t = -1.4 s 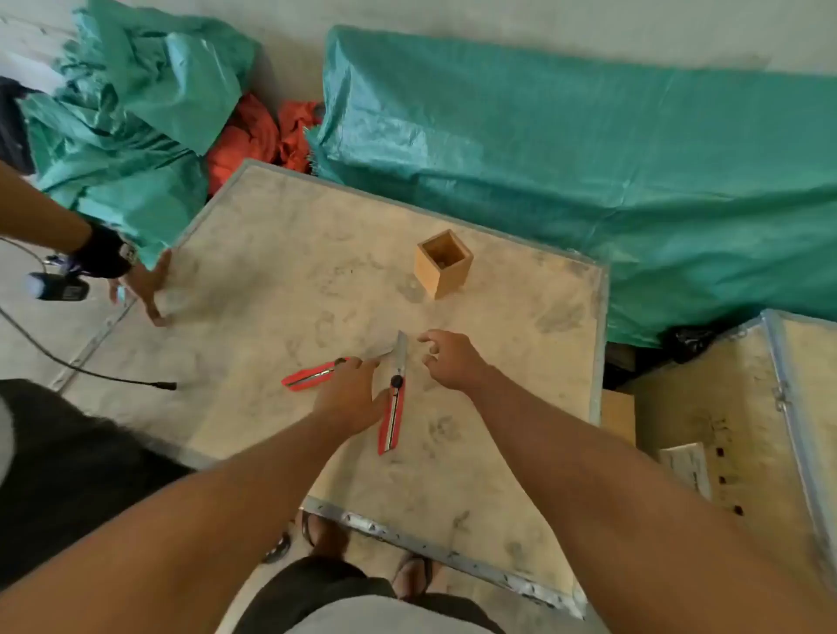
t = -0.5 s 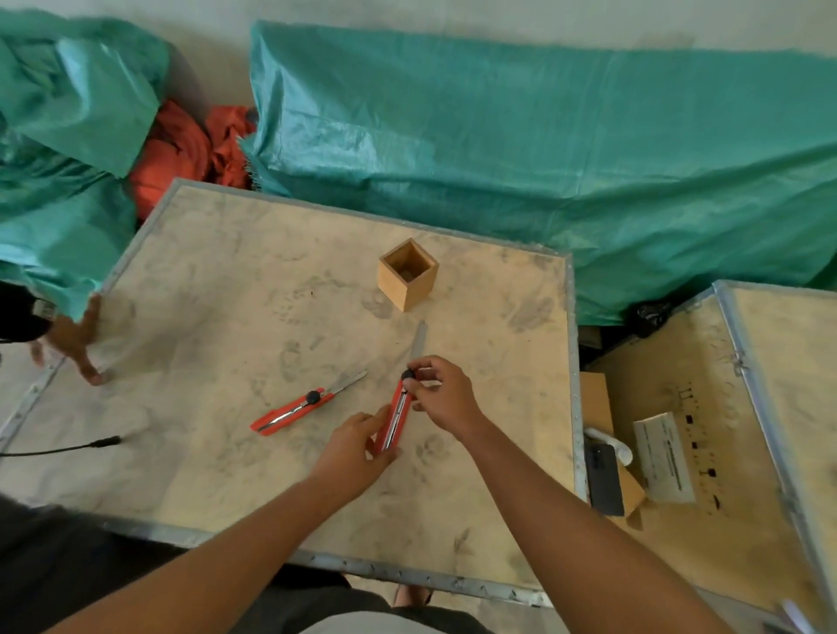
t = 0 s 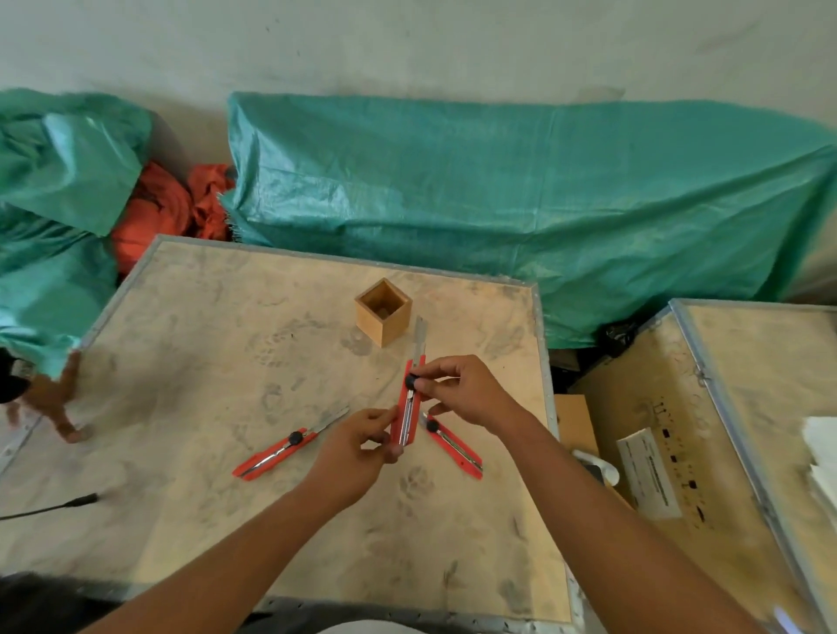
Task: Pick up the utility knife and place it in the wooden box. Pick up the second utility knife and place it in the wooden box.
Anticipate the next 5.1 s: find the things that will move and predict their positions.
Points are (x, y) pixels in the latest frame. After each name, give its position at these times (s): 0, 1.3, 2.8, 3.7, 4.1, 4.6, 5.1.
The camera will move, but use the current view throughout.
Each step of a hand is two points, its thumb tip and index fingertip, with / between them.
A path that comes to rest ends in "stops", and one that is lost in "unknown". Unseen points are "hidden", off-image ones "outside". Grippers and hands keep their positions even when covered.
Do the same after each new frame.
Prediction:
red utility knife: (409, 400) (390, 366) (393, 292) stops
red utility knife: (280, 450) (280, 450) (280, 450) (285, 448) (299, 438) (389, 388) (407, 364)
left hand: (397, 451)/(401, 408) (380, 426)/(381, 385) (390, 322)/(363, 290) (279, 469)/(273, 451) (290, 455)/(295, 439) (372, 431)/(379, 388) (398, 414)/(399, 374)
right hand: (418, 385)/(409, 373) (384, 394)/(385, 380) (402, 297)/(395, 283) (301, 444)/(304, 430) (303, 428)/(304, 419) (400, 370)/(397, 359) (414, 366)/(406, 353)

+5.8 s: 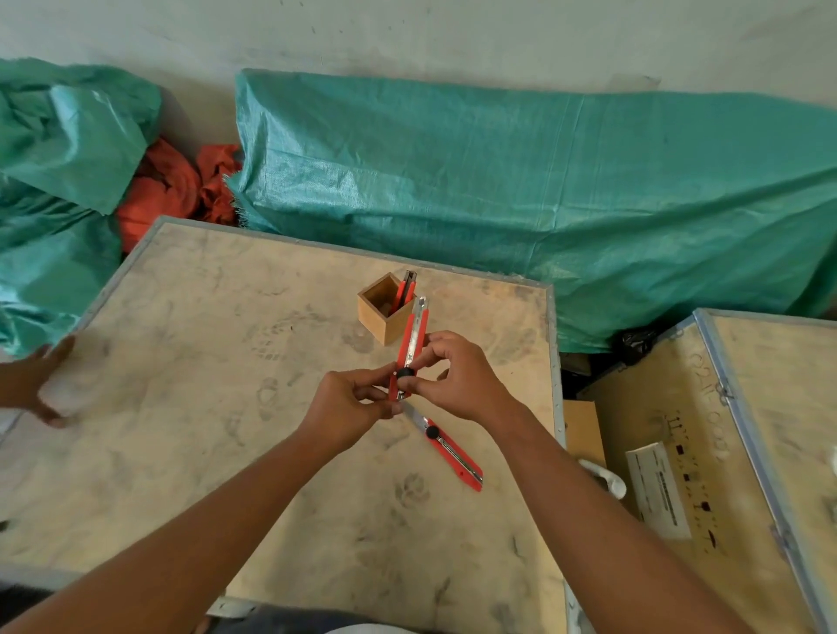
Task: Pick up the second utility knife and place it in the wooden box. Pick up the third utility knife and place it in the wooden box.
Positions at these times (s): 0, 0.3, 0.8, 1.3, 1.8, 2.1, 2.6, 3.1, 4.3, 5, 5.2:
red utility knife: (411, 346) (411, 343) (407, 327) (401, 258) (388, 281) (384, 291) stops
red utility knife: (450, 451) (450, 451) (450, 451) (450, 451) (450, 451) (450, 451) (450, 451) (451, 454) (390, 388) (395, 379) (399, 377)
left hand: (399, 406)/(400, 365) (403, 404)/(400, 362) (395, 394)/(396, 350) (387, 315)/(375, 276) (387, 321)/(374, 298) (388, 321)/(373, 297) (409, 383)/(384, 360) (458, 485)/(445, 463) (383, 432)/(384, 408) (384, 428)/(385, 400) (386, 424)/(387, 395)
right hand: (399, 380)/(407, 360) (402, 371)/(408, 358) (400, 343)/(403, 334) (405, 263)/(397, 245) (395, 285)/(384, 274) (398, 289)/(385, 276) (435, 340)/(425, 327) (445, 441)/(430, 428) (398, 419)/(387, 404) (397, 422)/(389, 403) (398, 419)/(397, 400)

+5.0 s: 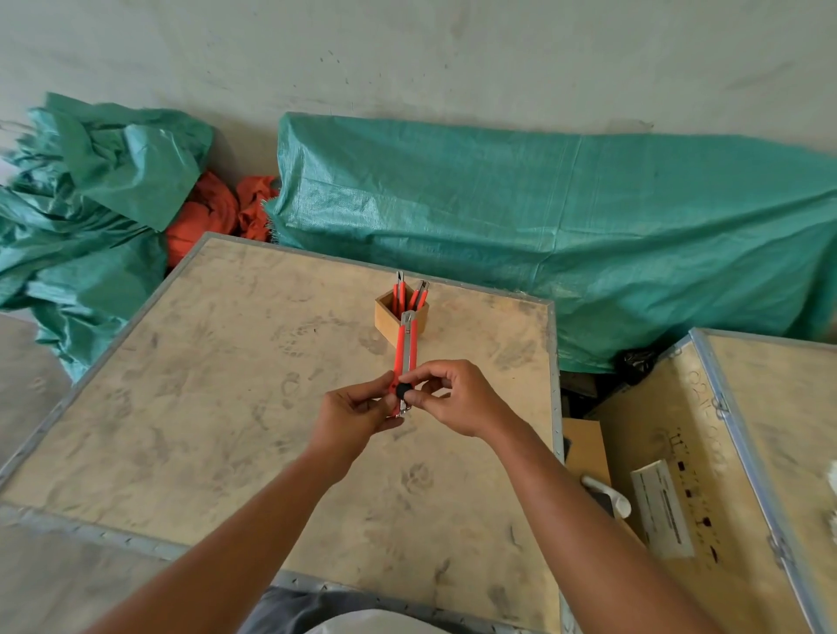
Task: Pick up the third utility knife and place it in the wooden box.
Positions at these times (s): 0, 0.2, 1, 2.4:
red utility knife: (405, 362) (409, 361) (411, 302) (403, 288)
left hand: (394, 402)/(397, 378) (396, 399)/(398, 374) (392, 338)/(396, 319) (401, 320)/(379, 287)
right hand: (406, 396)/(400, 380) (406, 394)/(406, 378) (418, 306)/(411, 285) (407, 306)/(403, 283)

